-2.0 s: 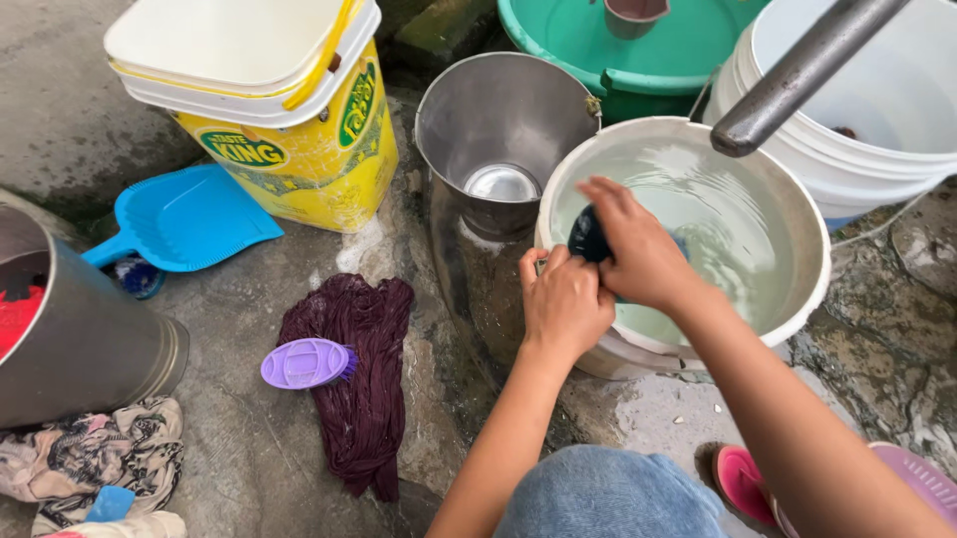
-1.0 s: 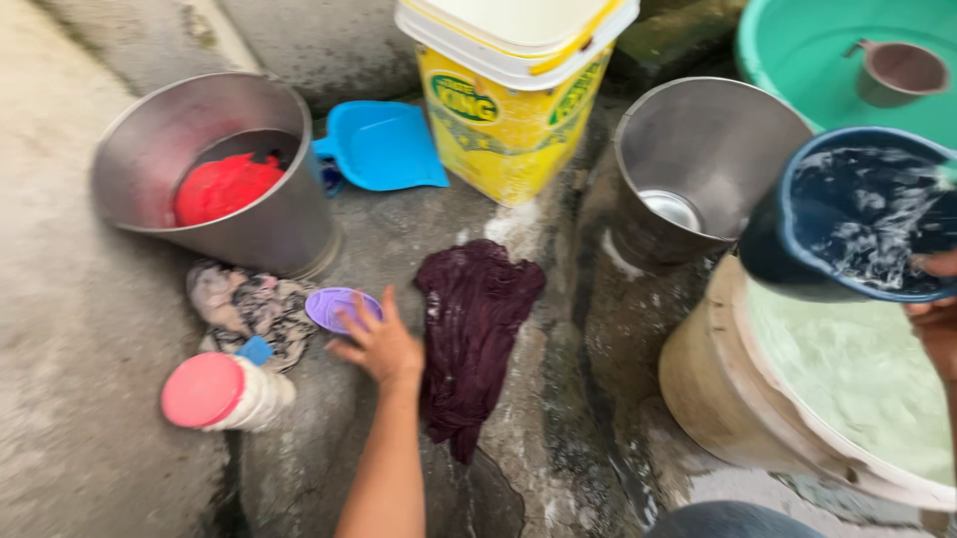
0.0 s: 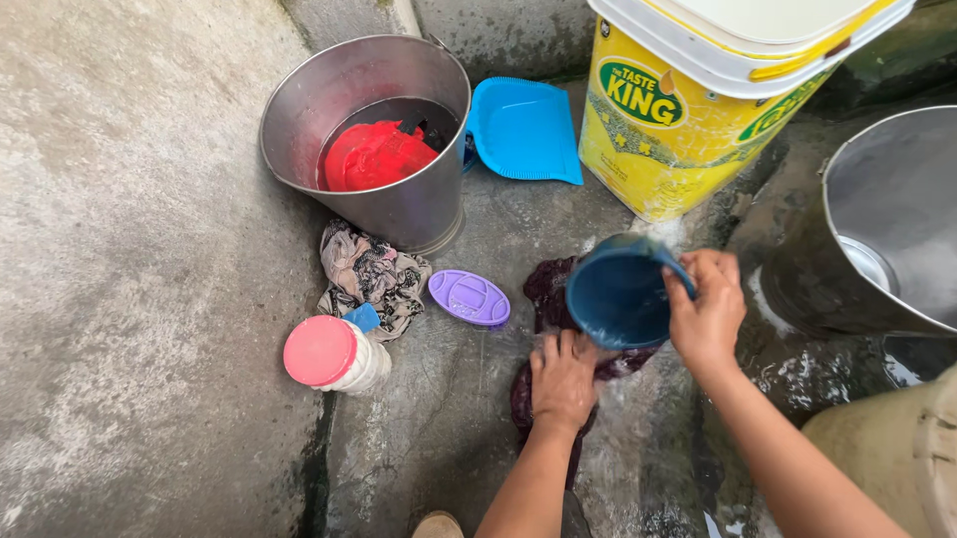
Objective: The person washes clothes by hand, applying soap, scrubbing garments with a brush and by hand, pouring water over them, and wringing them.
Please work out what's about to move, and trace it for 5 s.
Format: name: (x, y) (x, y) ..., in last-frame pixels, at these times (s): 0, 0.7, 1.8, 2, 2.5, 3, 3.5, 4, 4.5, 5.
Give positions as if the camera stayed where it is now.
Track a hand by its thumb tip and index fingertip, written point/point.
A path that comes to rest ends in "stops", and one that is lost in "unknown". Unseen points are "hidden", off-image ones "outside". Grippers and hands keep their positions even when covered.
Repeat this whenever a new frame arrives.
dark blue plastic mug: (621, 293) (538, 225) (527, 210) stops
maroon garment: (556, 351) (596, 336) (623, 357) (626, 354) (624, 317) (642, 329) (641, 322) (632, 326) (653, 324) (655, 323)
left hand: (595, 381)/(599, 346) (609, 365)/(598, 328) (594, 359)/(563, 332) (616, 306)/(579, 292) (636, 343)/(619, 332) (627, 265)/(612, 287) (628, 342)/(629, 311) (612, 290)/(580, 280) (668, 343)/(641, 331) (655, 288)/(636, 300)
right hand: (665, 275)/(680, 279) (557, 253)/(568, 241) (658, 337)/(679, 312) (619, 323)/(626, 292) (622, 354)/(630, 340) (631, 277)/(631, 285) (652, 335)/(648, 330) (625, 333)/(639, 283) (641, 369)/(646, 340) (640, 327)/(649, 323)

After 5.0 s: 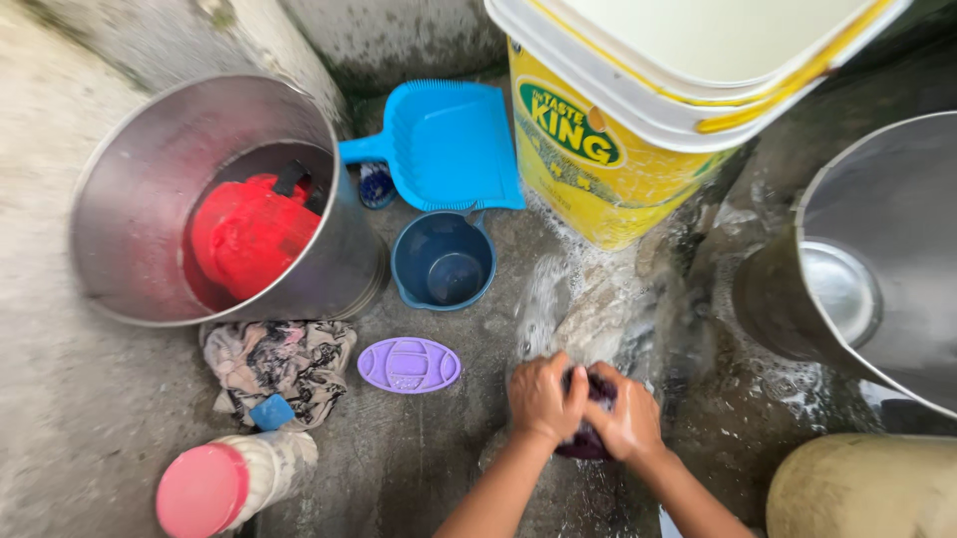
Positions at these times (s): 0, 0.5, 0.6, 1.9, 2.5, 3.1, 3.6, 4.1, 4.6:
dark blue plastic mug: (444, 262) (444, 262) (444, 262) (542, 319) outside outside outside (626, 415) (562, 377)
maroon garment: (589, 411) (572, 442) (574, 455) (527, 412) (540, 438) (540, 438) (540, 438) (548, 432) (536, 432)
left hand: (588, 366)/(570, 371) (501, 371)/(492, 358) (539, 419)/(521, 376) (588, 412)/(563, 356) (805, 486)/(781, 429) (745, 456)/(756, 397) (556, 395)/(575, 341) (556, 444)/(552, 392) (542, 467)/(564, 444)
right hand: (578, 400)/(590, 385) (633, 399)/(620, 373) (614, 401)/(601, 383) (517, 350)/(498, 366) outside outside outside (680, 391)/(680, 366) (606, 339)/(614, 332)

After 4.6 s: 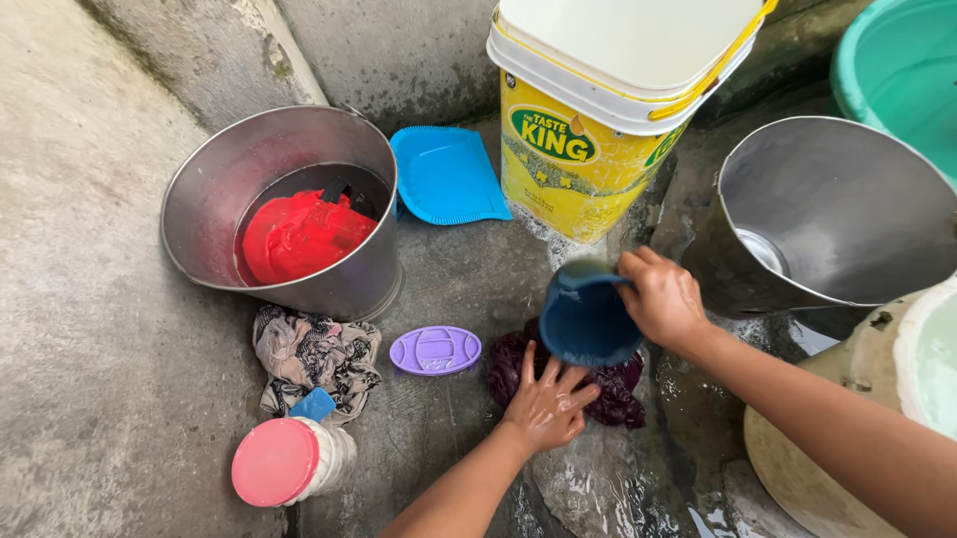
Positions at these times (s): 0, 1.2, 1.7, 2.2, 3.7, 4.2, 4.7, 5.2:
dark blue plastic mug: (592, 314) (546, 264) stops
maroon garment: (571, 378) (576, 366) (563, 379) (571, 389) (575, 385) (565, 378) (584, 358) (574, 393)
left hand: (577, 416)/(592, 393) (585, 389)/(564, 339) (579, 353)/(563, 347) (590, 428)/(570, 381) (549, 335)/(524, 337) (595, 418)/(570, 377) (590, 344)/(572, 319) (568, 333)/(545, 313)
right hand: (620, 283)/(626, 276) (570, 313)/(581, 289) (572, 386)/(569, 344) (587, 434)/(575, 376) (568, 375)/(594, 328) (583, 420)/(587, 375) (585, 385)/(582, 326) (585, 401)/(580, 336)

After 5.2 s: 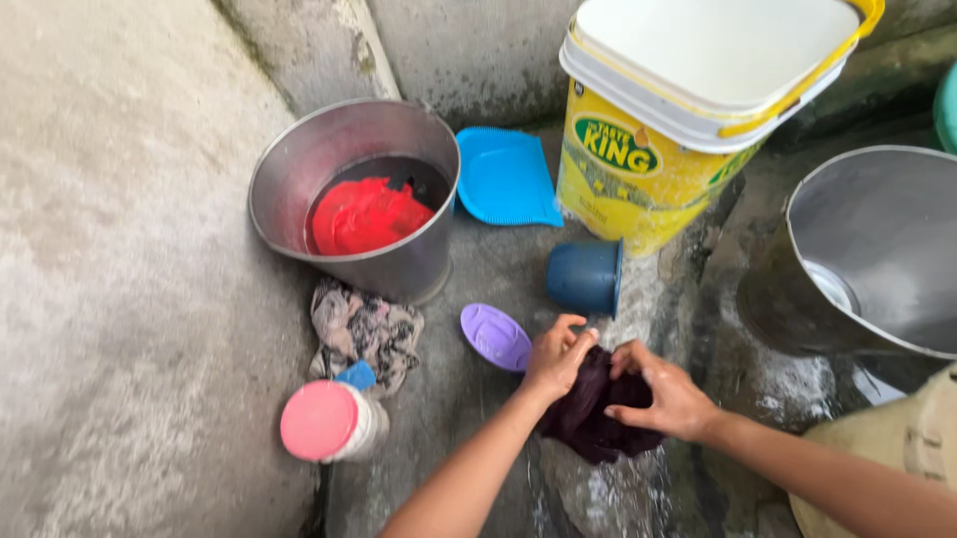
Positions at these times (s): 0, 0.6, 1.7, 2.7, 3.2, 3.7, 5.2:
maroon garment: (601, 407) (591, 436) (485, 470) (385, 510) stops
red garment with black straps: (369, 215) (369, 215) (369, 215) (377, 220) (396, 203) (388, 105) (388, 174)
left hand: (602, 346)/(581, 324) (614, 500)/(607, 450) (534, 468)/(530, 412) (409, 197)/(398, 174) (384, 193)/(378, 166) outside (287, 101)/(386, 117)
right hand: (611, 417)/(615, 351) (602, 508)/(599, 421) (519, 488)/(513, 434) (638, 267)/(653, 280) (627, 282)/(634, 278) (436, 231)/(466, 172) (440, 159)/(415, 131)

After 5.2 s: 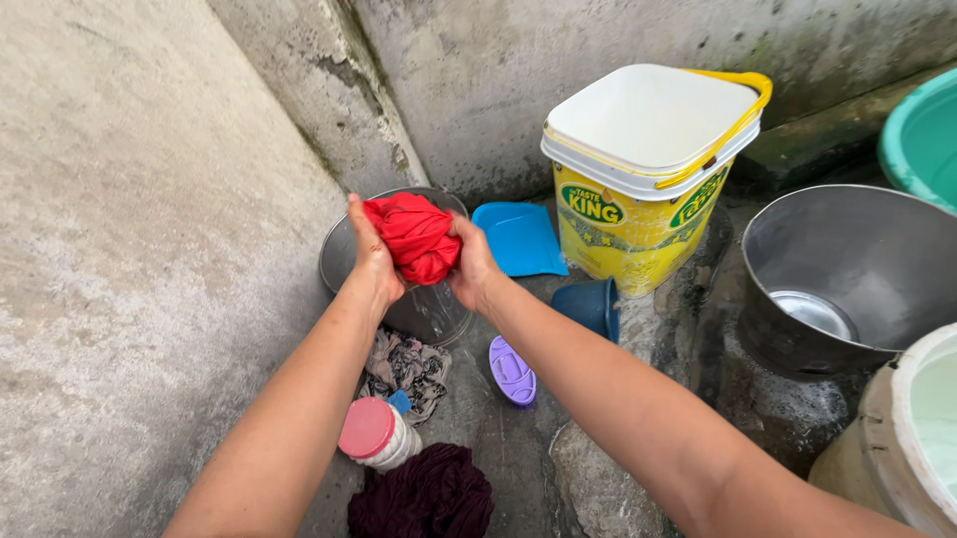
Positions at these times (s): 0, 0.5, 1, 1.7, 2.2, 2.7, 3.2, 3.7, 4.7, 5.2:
dark blue plastic mug: (589, 308) (589, 308) (589, 308) (584, 299) (569, 290) (600, 275) (590, 288) (543, 332) (590, 318) (590, 318)
red garment with black straps: (416, 238) (421, 234) (445, 244) (574, 376) (586, 411) stops
yellow Taste King bucket: (646, 176) (646, 176) (646, 176) (646, 176) (646, 176) (646, 176) (646, 176) (646, 176) (626, 102) outside
left hand: (350, 197)/(412, 200) (392, 212)/(403, 231) (420, 206)/(419, 222) (566, 346)/(560, 337) (439, 257)/(440, 247) (359, 286)/(329, 263) (403, 259)/(384, 223) (555, 258)/(544, 227) (648, 106)/(564, 104) unknown
right hand: (447, 221)/(432, 207) (445, 210)/(424, 217) (460, 227)/(445, 221) (596, 322)/(592, 308) (578, 319)/(564, 302) (535, 295)/(526, 271) (582, 314)/(586, 284) (557, 346)/(563, 336) (701, 133)/(691, 129) unknown

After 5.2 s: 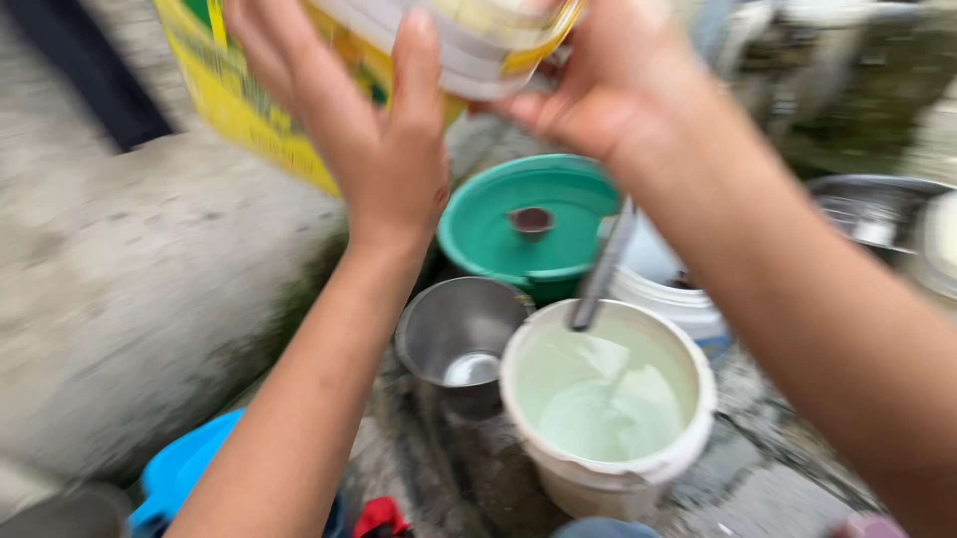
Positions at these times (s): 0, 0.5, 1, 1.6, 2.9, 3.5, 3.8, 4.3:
dark blue plastic mug: (311, 526) (311, 526) (311, 526) (311, 526) (311, 526) outside (331, 530) outside
yellow Taste King bucket: (351, 67) outside outside (834, 346) hidden hidden hidden hidden
steel bucket: (72, 516) (72, 516) (72, 516) (72, 516) (72, 516) outside outside outside
left hand: (414, 35)/outside outside outside/(926, 222) (727, 407)/(763, 357) (361, 391)/(357, 360) outside outside outside
right hand: outside outside outside (792, 383)/(802, 399) (540, 389)/(530, 389) outside outside outside/(192, 528)

